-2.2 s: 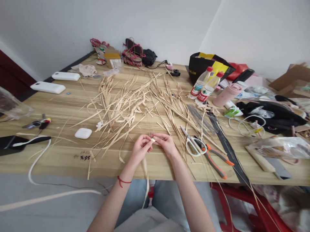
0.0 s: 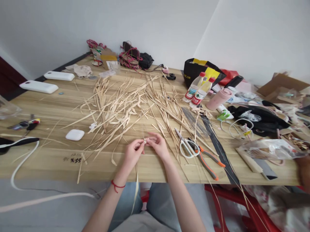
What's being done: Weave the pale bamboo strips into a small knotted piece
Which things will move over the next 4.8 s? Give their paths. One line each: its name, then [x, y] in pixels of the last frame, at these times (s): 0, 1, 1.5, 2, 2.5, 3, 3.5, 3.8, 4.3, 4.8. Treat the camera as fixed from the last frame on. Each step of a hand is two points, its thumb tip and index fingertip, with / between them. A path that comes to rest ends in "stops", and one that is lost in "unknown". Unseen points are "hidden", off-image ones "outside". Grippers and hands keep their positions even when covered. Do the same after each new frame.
pale bamboo strip with small woven knot: [145, 140] [144, 142] [146, 140] [152, 140] [149, 148] [149, 149] [157, 142] [156, 144] [157, 148] [157, 147]
left hand: [147, 144]/[146, 143] [147, 145]/[143, 143] [145, 142]/[140, 141] [150, 140]/[151, 142] [158, 139]/[154, 141] [158, 140]/[157, 142] [155, 141]/[160, 140] [154, 142]/[157, 141] [160, 144]/[159, 145] [161, 142]/[159, 147]
right hand: [148, 141]/[148, 133] [145, 136]/[143, 146] [146, 141]/[143, 147] [154, 141]/[151, 147] [153, 144]/[151, 149] [152, 145]/[153, 152] [156, 144]/[156, 152] [158, 146]/[162, 154] [156, 150]/[156, 158] [155, 154]/[154, 159]

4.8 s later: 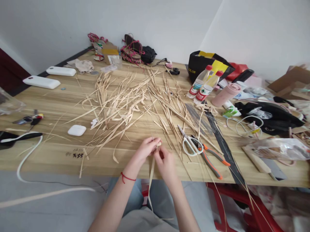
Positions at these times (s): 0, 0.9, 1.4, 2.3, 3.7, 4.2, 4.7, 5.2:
pale bamboo strip with small woven knot: [158, 144] [156, 140] [155, 144] [151, 146] stops
left hand: [162, 139]/[161, 144] [161, 142]/[159, 139] [159, 146]/[153, 144] [157, 132]/[157, 133] [144, 133]/[140, 132] [140, 140]/[134, 139] [147, 139]/[140, 138] [146, 140]/[150, 134]
right hand: [157, 151]/[155, 156] [166, 139]/[164, 141] [157, 141]/[155, 142] [151, 146]/[150, 145] [154, 144]/[152, 142] [152, 145]/[151, 143] [150, 148]/[149, 142] [150, 147]/[150, 143]

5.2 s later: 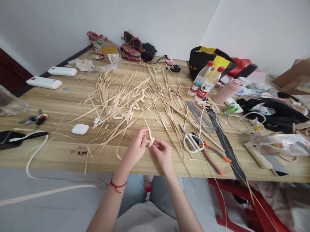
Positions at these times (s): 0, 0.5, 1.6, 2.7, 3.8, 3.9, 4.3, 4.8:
left hand: [147, 138]/[151, 132] [153, 144]/[149, 131] [157, 143]/[155, 131] stops
right hand: [151, 145]/[151, 140] [156, 142]/[155, 140] [191, 136]/[186, 140] [159, 149]/[159, 148] [157, 143]/[161, 146] [158, 144]/[162, 146] [161, 148]/[166, 150] [158, 147]/[158, 147]

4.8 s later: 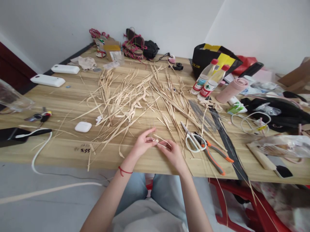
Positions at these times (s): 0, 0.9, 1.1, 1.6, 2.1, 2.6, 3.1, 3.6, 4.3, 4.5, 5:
left hand: [158, 143]/[156, 128] [157, 140]/[156, 129] [157, 140]/[157, 129] [158, 144]/[156, 130] [155, 137]/[157, 132] [158, 147]/[159, 132] [159, 145]/[158, 132] stops
right hand: [160, 146]/[160, 146] [159, 144]/[158, 144] [160, 142]/[159, 143] [160, 140]/[159, 142] [161, 142]/[160, 141] [160, 142]/[161, 141] [160, 141]/[160, 140] [160, 142]/[160, 141] [160, 144]/[163, 143] [161, 143]/[162, 141] [161, 140]/[160, 137]

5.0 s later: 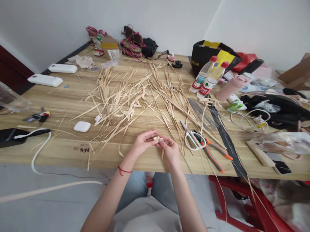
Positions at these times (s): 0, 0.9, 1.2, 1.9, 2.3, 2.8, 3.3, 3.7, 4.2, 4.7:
left hand: [159, 142]/[158, 131] [157, 141]/[157, 130] [157, 141]/[156, 130] [157, 140]/[156, 129] [155, 136]/[155, 129] [156, 137]/[154, 129] [155, 136]/[154, 128] [156, 137]/[155, 129] [154, 134]/[156, 129] [152, 134]/[155, 130]
right hand: [160, 139]/[159, 136] [160, 141]/[161, 140] [159, 142]/[161, 141] [163, 141]/[165, 144] [163, 143]/[166, 145] [165, 144]/[168, 147] [166, 145]/[169, 148] [163, 147]/[165, 150] [158, 149]/[163, 147] [172, 139]/[164, 141]

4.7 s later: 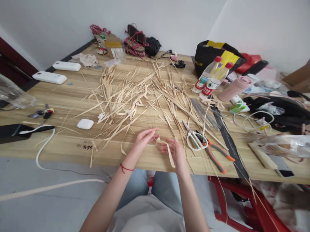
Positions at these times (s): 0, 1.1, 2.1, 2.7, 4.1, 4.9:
left hand: [155, 133]/[158, 129] [162, 146]/[161, 128] [162, 144]/[161, 129] stops
right hand: [175, 139]/[166, 140] [163, 142]/[164, 140] stops

